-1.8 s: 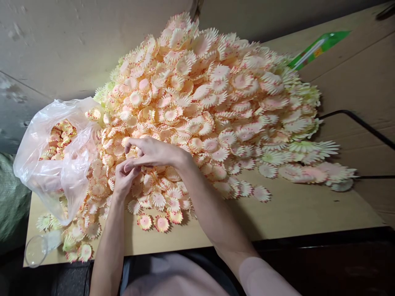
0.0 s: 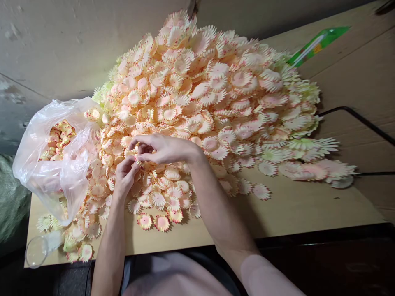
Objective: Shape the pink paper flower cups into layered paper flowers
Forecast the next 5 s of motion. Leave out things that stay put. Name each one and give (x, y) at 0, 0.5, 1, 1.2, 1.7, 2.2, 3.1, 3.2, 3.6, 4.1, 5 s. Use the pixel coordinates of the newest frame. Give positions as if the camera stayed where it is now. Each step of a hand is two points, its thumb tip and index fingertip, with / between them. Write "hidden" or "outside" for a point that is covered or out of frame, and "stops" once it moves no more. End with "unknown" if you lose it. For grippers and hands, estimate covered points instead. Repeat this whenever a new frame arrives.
pink paper flower cup: (132, 153) (126, 141) hidden hidden hidden hidden hidden hidden hidden hidden hidden
stack of red-tipped pink paper flower cups: (145, 221) (145, 221) (145, 221) (145, 223) (140, 176) (140, 154) (143, 155) (144, 155) (143, 153) (141, 158) (143, 160)
left hand: (140, 163)/(139, 164) (130, 157)/(126, 147) (128, 156)/(111, 142) (128, 156)/(104, 141) (124, 161)/(130, 151) (139, 161)/(138, 157) (141, 162)/(141, 159) (141, 162)/(141, 159) (145, 164)/(135, 148) (145, 167)/(138, 158) (151, 172)/(142, 152)
right hand: (138, 160)/(131, 154) (137, 142)/(128, 139) (141, 179)/(153, 187) (156, 222)/(153, 228) (146, 183)/(145, 178) (147, 157)/(144, 153) (148, 158)/(149, 159) (147, 158)/(150, 162) (146, 157)/(151, 154) (152, 156)/(146, 163) (148, 162)/(147, 156)

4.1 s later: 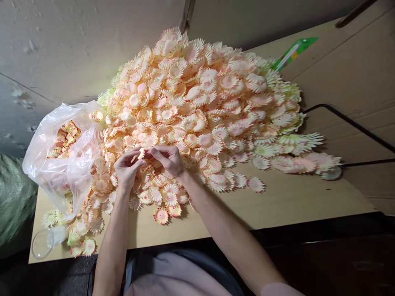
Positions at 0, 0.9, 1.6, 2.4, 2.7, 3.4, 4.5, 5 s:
stack of red-tipped pink paper flower cups: (142, 154) (144, 156) (144, 155) (145, 154) (145, 154) (146, 154) (135, 154) (132, 151)
left hand: (146, 162)/(139, 154) (151, 167)/(142, 149) (150, 165)/(141, 148) (151, 166)/(142, 147) (152, 166)/(142, 148) (148, 161)/(142, 159) (139, 157)/(137, 164) (128, 154)/(129, 156)
right hand: (152, 150)/(146, 158) (148, 157)/(147, 152) (149, 157)/(148, 152) (148, 155)/(148, 152) (148, 155)/(148, 152) (150, 155)/(149, 150) (153, 150)/(156, 148) (153, 144)/(155, 140)

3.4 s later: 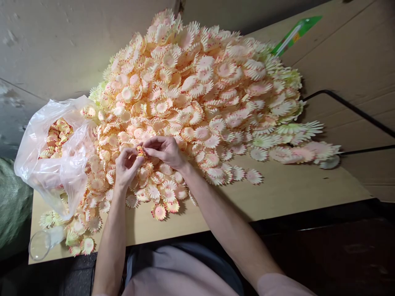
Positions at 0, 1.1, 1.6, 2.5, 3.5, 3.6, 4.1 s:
stack of red-tipped pink paper flower cups: (140, 150) (129, 151) (126, 149) (138, 150) stops
left hand: (143, 158)/(138, 156) (133, 154)/(132, 162) (123, 152)/(123, 154) (138, 154)/(138, 157) stops
right hand: (144, 152)/(144, 147) (148, 146)/(151, 144) (148, 140)/(149, 136) (143, 152)/(143, 147) (141, 155)/(144, 148) (142, 154)/(144, 148) (144, 151)/(146, 146)

